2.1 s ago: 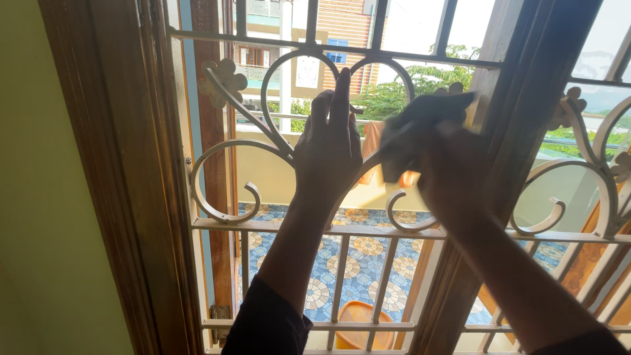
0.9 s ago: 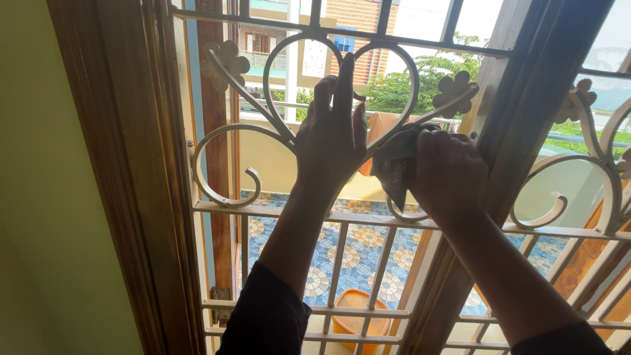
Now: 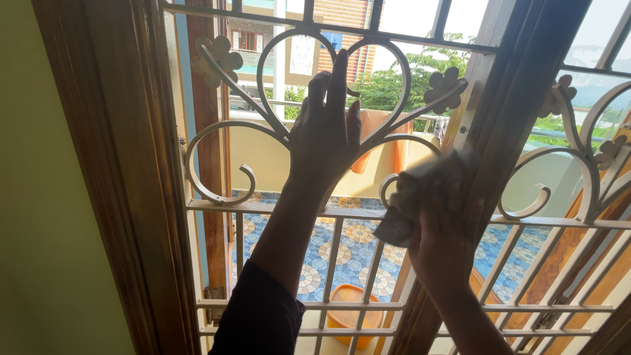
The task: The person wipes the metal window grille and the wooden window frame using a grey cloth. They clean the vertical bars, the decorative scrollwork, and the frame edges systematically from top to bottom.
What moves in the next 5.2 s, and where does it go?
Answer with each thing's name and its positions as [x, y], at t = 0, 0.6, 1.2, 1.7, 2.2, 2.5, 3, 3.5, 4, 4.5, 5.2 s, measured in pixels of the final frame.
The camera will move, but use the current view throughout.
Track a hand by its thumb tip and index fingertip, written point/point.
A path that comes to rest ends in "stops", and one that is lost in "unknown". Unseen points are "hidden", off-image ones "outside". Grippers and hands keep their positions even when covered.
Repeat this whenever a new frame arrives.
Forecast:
grey cloth: [426, 192] [421, 146] [373, 122] [356, 172] [377, 77] [370, 79] [375, 113] [347, 149] [329, 67] [334, 72] [293, 68]
left hand: [356, 103]/[339, 52] [351, 101]/[333, 53] [345, 88]/[340, 53] [356, 98]/[341, 56] [382, 132]/[338, 67] [363, 111]/[335, 68] [348, 117]/[348, 75] [345, 178]/[341, 144] [313, 70]/[312, 36] [331, 92]/[330, 58] [292, 65]/[291, 51]
right hand: [420, 218]/[426, 191] [426, 154]/[429, 133] [320, 155]/[336, 122] [338, 198]/[333, 187] [372, 94]/[371, 73] [354, 107]/[355, 86] [353, 136]/[353, 125] [343, 173]/[347, 148] [342, 132]/[349, 108] [343, 134]/[347, 114] [343, 132]/[346, 120]

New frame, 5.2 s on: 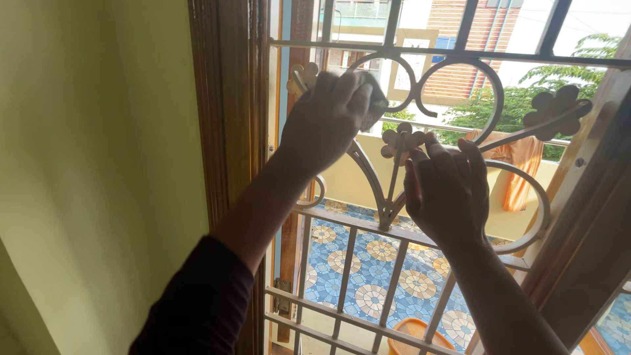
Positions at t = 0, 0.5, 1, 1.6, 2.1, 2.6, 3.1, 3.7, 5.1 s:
grey cloth: [363, 97] [392, 156] [348, 119] [326, 99] [303, 118] [310, 113] [324, 128] [290, 166] [363, 185]
left hand: [362, 94]/[362, 81] [392, 171]/[392, 157] [335, 135]/[349, 108] [319, 111]/[324, 95] [306, 127]/[301, 113] [311, 116]/[306, 104] [327, 159]/[344, 141] [297, 193]/[301, 175] [363, 172]/[358, 164]
right hand: [410, 163]/[415, 151] [414, 160]/[419, 145] [417, 162]/[420, 148] [413, 162]/[418, 150] [421, 164]/[427, 154] [418, 167]/[424, 156] [422, 169]/[428, 159] stops

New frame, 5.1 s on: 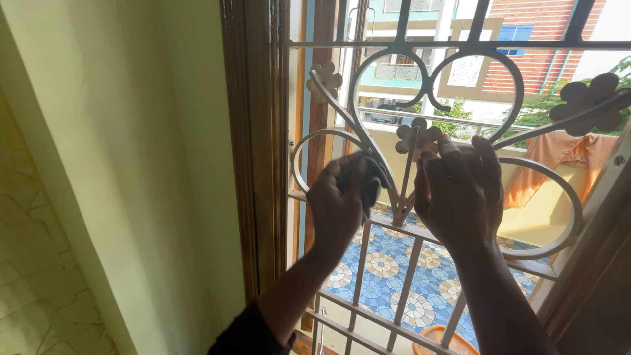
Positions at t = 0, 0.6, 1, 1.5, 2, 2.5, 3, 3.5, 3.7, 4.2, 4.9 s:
grey cloth: [363, 177] [373, 203] [345, 200] [354, 211] [300, 198] [398, 233] [490, 200] [476, 215] [500, 186] [384, 212] [406, 229]
left hand: [362, 164]/[359, 157] [371, 223]/[378, 208] [336, 220]/[342, 204] [361, 234]/[361, 220] [301, 217]/[299, 205] [397, 231]/[399, 222] [374, 184]/[356, 163] [396, 200]/[353, 164] [392, 199]/[353, 165] [387, 204]/[360, 167] [382, 202]/[360, 165]
right hand: [422, 165]/[427, 156] [424, 163]/[429, 156] [426, 162]/[430, 157] [430, 164]/[430, 163] [427, 162]/[429, 159] [417, 186]/[421, 167] [501, 227]/[506, 195] [470, 245]/[466, 223] [496, 211]/[493, 191] [393, 220]/[390, 204] [428, 270]/[408, 240]

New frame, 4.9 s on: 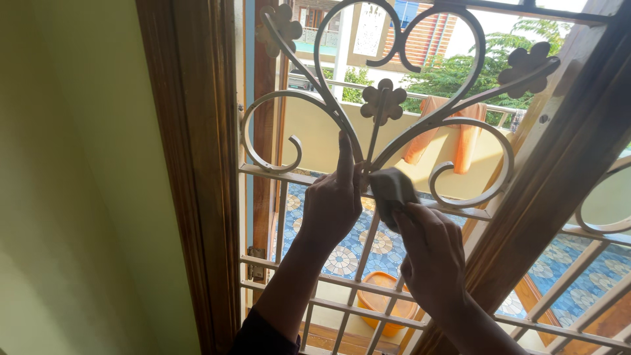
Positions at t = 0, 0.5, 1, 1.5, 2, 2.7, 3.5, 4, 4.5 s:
grey cloth: [392, 195] [372, 161] [429, 207] [433, 237] [408, 257] [418, 294] [368, 210] [375, 243] [369, 272]
left hand: [362, 171]/[340, 132] [362, 175]/[342, 139] [365, 170]/[343, 148] [364, 174]/[343, 150] [364, 177]/[346, 153] [392, 308]/[382, 281] [383, 214]/[372, 207] [381, 240]/[380, 242] [370, 281]/[364, 269]
right hand: [413, 232]/[399, 206] [359, 190]/[362, 164] [435, 235]/[423, 205] [418, 236]/[441, 235] [396, 252]/[431, 244] [408, 307]/[431, 295] [378, 237]/[377, 219] [361, 269]/[370, 266] [368, 292]/[370, 292]

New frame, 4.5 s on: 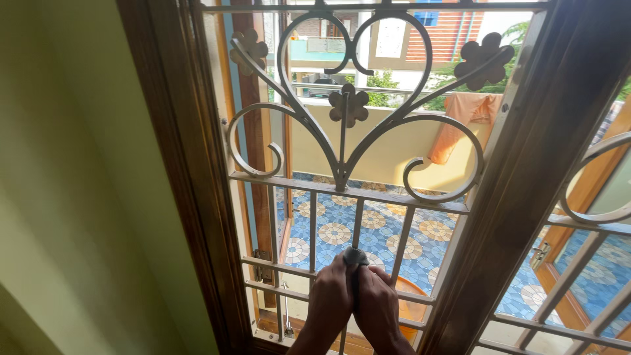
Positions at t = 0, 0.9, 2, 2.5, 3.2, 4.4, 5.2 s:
grey cloth: [354, 260] [325, 220] [325, 257] [287, 248] [283, 247] [325, 290] [414, 284]
left hand: [352, 268]/[348, 258] [318, 208]/[318, 204] [313, 272]/[312, 256] [272, 244]/[258, 226] [278, 235]/[277, 227] [312, 307]/[304, 290] [389, 290]/[396, 277]
right hand: [355, 279]/[356, 279] [316, 243]/[326, 226] [326, 283]/[326, 275] [288, 272]/[298, 247] [273, 267]/[277, 248] [337, 321]/[333, 312] [407, 300]/[411, 287]

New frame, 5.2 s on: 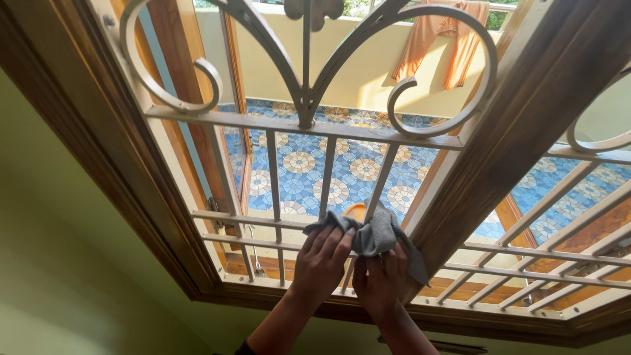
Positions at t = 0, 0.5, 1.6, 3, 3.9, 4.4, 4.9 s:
grey cloth: [370, 235] [297, 224] [273, 229] [375, 253] [286, 255] [265, 244] [300, 254]
left hand: [342, 243]/[350, 230] [266, 240]/[269, 231] [257, 251]/[247, 236] [351, 268]/[348, 253] [251, 261]/[236, 254] [235, 252]/[230, 235] [283, 276]/[279, 256]
right hand: [362, 251]/[367, 238] [284, 242]/[285, 234] [270, 250]/[261, 244] [363, 265]/[370, 256] [287, 290]/[285, 273] [251, 265]/[248, 251] [305, 281]/[300, 272]

